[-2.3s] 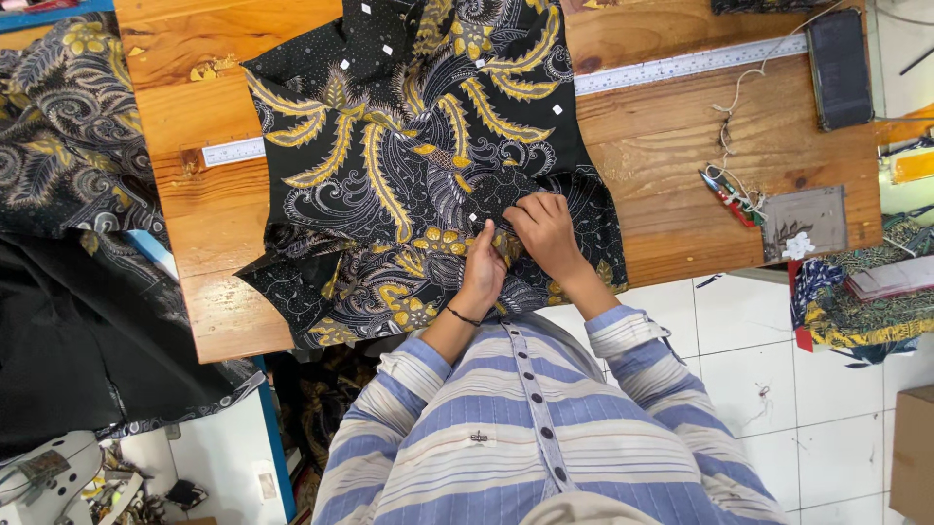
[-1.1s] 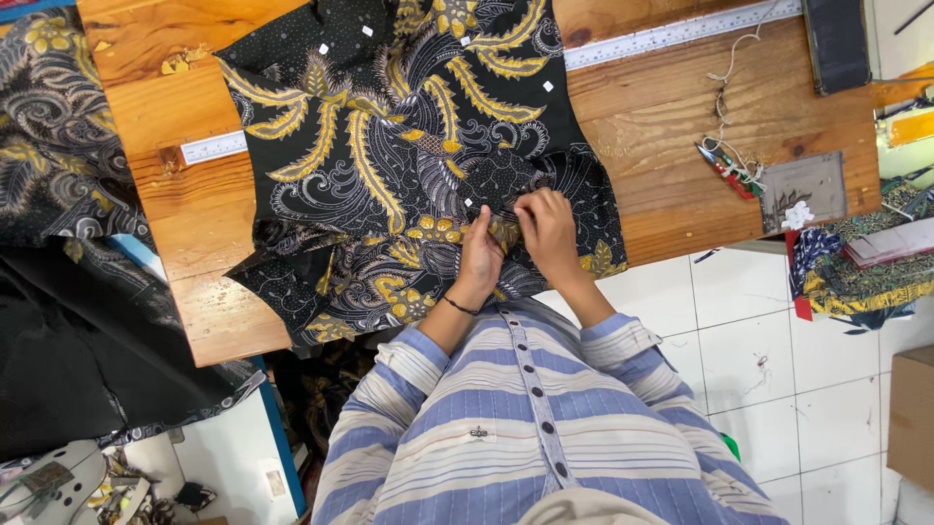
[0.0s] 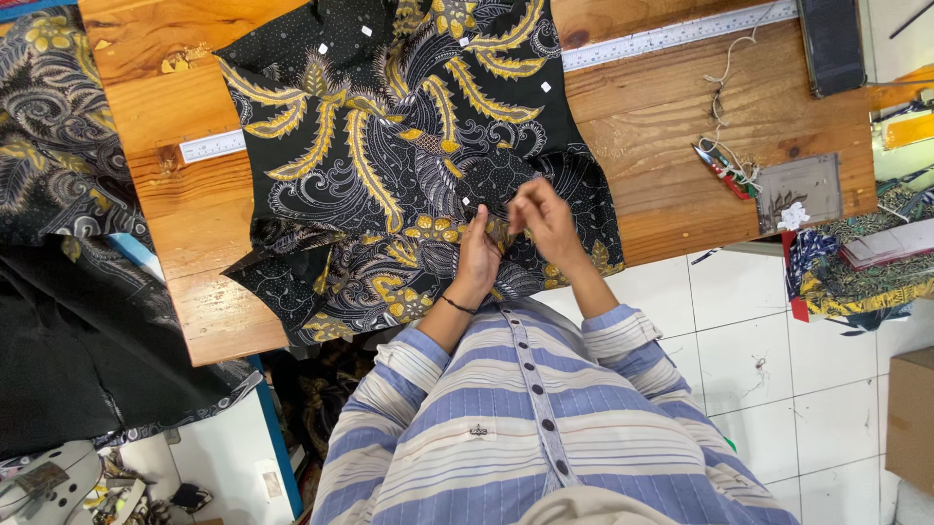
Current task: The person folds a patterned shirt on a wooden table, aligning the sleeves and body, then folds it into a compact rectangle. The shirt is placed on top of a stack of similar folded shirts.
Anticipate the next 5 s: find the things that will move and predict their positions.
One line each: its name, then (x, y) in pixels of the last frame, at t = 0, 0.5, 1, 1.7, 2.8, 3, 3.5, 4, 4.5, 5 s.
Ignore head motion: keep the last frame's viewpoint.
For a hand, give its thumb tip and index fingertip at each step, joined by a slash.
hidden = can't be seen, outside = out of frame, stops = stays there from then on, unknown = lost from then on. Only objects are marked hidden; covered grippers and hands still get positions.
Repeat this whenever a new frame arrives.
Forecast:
black and yellow patterned batik shirt: (420, 172) (424, 174) (424, 171) (423, 173) (403, 112) (397, 114) (403, 124) (415, 130) (441, 149) (440, 151)
left hand: (479, 207)/(495, 211) (481, 209)/(497, 210) (483, 209)/(499, 211) (547, 281)/(546, 238) (221, 275)/(184, 254) (242, 267)/(242, 273) (171, 256)/(86, 249) (211, 325)/(197, 310) (168, 227)/(209, 187) (139, 141)/(182, 117)
right hand: (525, 198)/(524, 202) (528, 200)/(530, 188) (616, 175)/(612, 178) (690, 232)/(688, 232) (511, 108)/(518, 64) (520, 127)/(529, 85) (574, 160)/(595, 120) (714, 156)/(705, 143) (482, 134)/(499, 35) (396, 112)/(426, 96)

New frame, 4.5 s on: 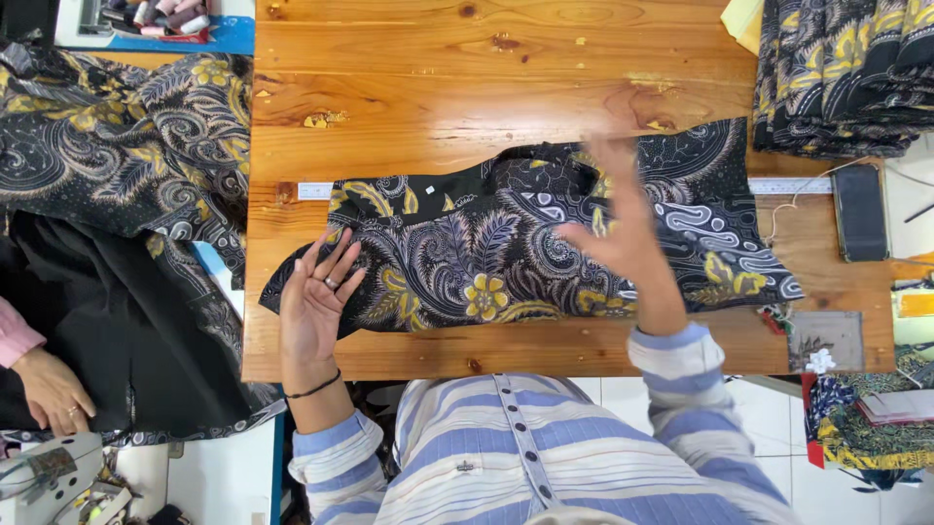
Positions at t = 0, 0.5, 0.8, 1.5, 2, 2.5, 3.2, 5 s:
black and yellow patterned batik shirt: (533, 241) (516, 237) (503, 228) (484, 269) (483, 268) (490, 260) (481, 256) (491, 257)
left hand: (293, 261)/(327, 233) (276, 183)/(311, 170) (290, 167)/(303, 161) (260, 266)/(273, 256) (515, 224)/(516, 184) (520, 225)/(522, 186) (525, 213)/(520, 184) (607, 188)/(615, 148)
right hand: (567, 235)/(598, 162) (486, 198)/(511, 189) (505, 163)/(521, 146) (638, 170)/(657, 164) (561, 196)/(585, 151) (560, 179)/(563, 169) (649, 181)/(657, 161) (911, 415)/(933, 405)

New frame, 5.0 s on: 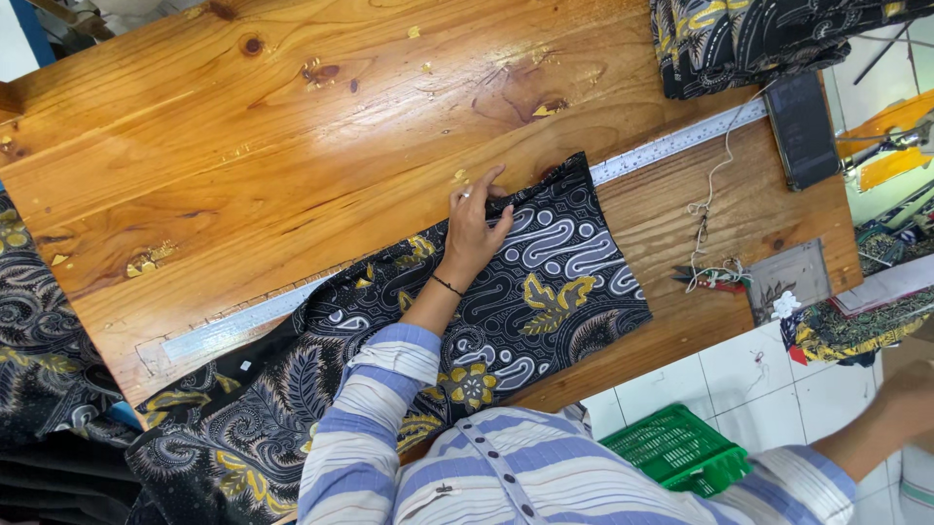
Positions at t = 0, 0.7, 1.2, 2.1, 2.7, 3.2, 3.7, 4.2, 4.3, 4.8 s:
black and yellow patterned batik shirt: (409, 343) (393, 354) (451, 274) (518, 224) (348, 308) (346, 294) (338, 295) (333, 305) (340, 297) (408, 321)
left hand: (509, 210)/(500, 168) (503, 209)/(480, 151) (414, 436)/(430, 413) (555, 361)/(532, 275) (319, 372)/(269, 347) (351, 427)/(344, 396) (286, 370)/(250, 351) (296, 317)/(246, 297) (297, 319)/(251, 303) (345, 414)/(325, 384)
right hand: (880, 340)/(901, 327) (628, 259)/(642, 236) (537, 189)/(541, 147) (415, 252)/(397, 237) (467, 327)/(449, 330) (424, 222)/(423, 191) (432, 166)/(425, 136) (373, 325)/(364, 280) (362, 395)/(333, 360) (498, 263)/(464, 244)

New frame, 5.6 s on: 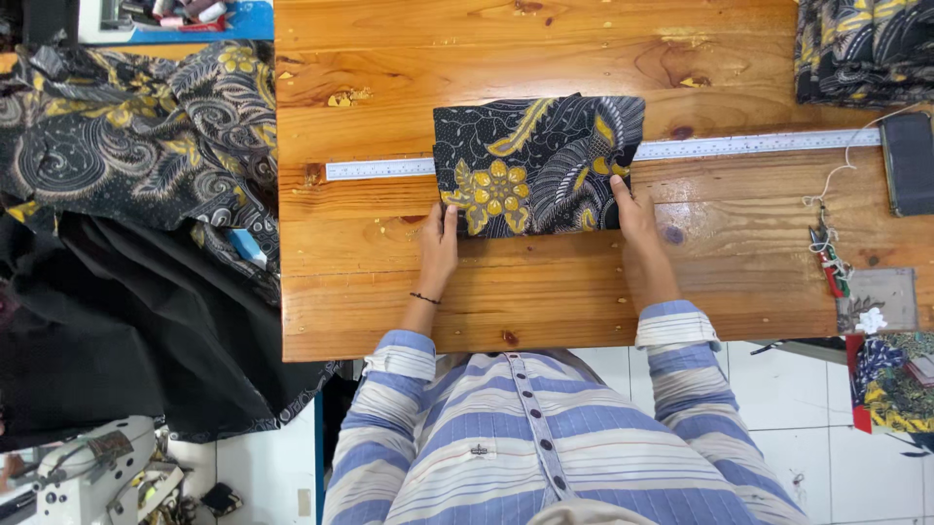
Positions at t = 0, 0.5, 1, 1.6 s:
black and yellow patterned batik shirt: (537, 166) (523, 164) (514, 192) outside
left hand: (452, 210)/(454, 215) (449, 204)/(452, 213) (428, 219)/(414, 202) (497, 250)/(480, 227)
right hand: (616, 177)/(612, 173) (554, 113)/(576, 81) (585, 154)/(582, 132) outside

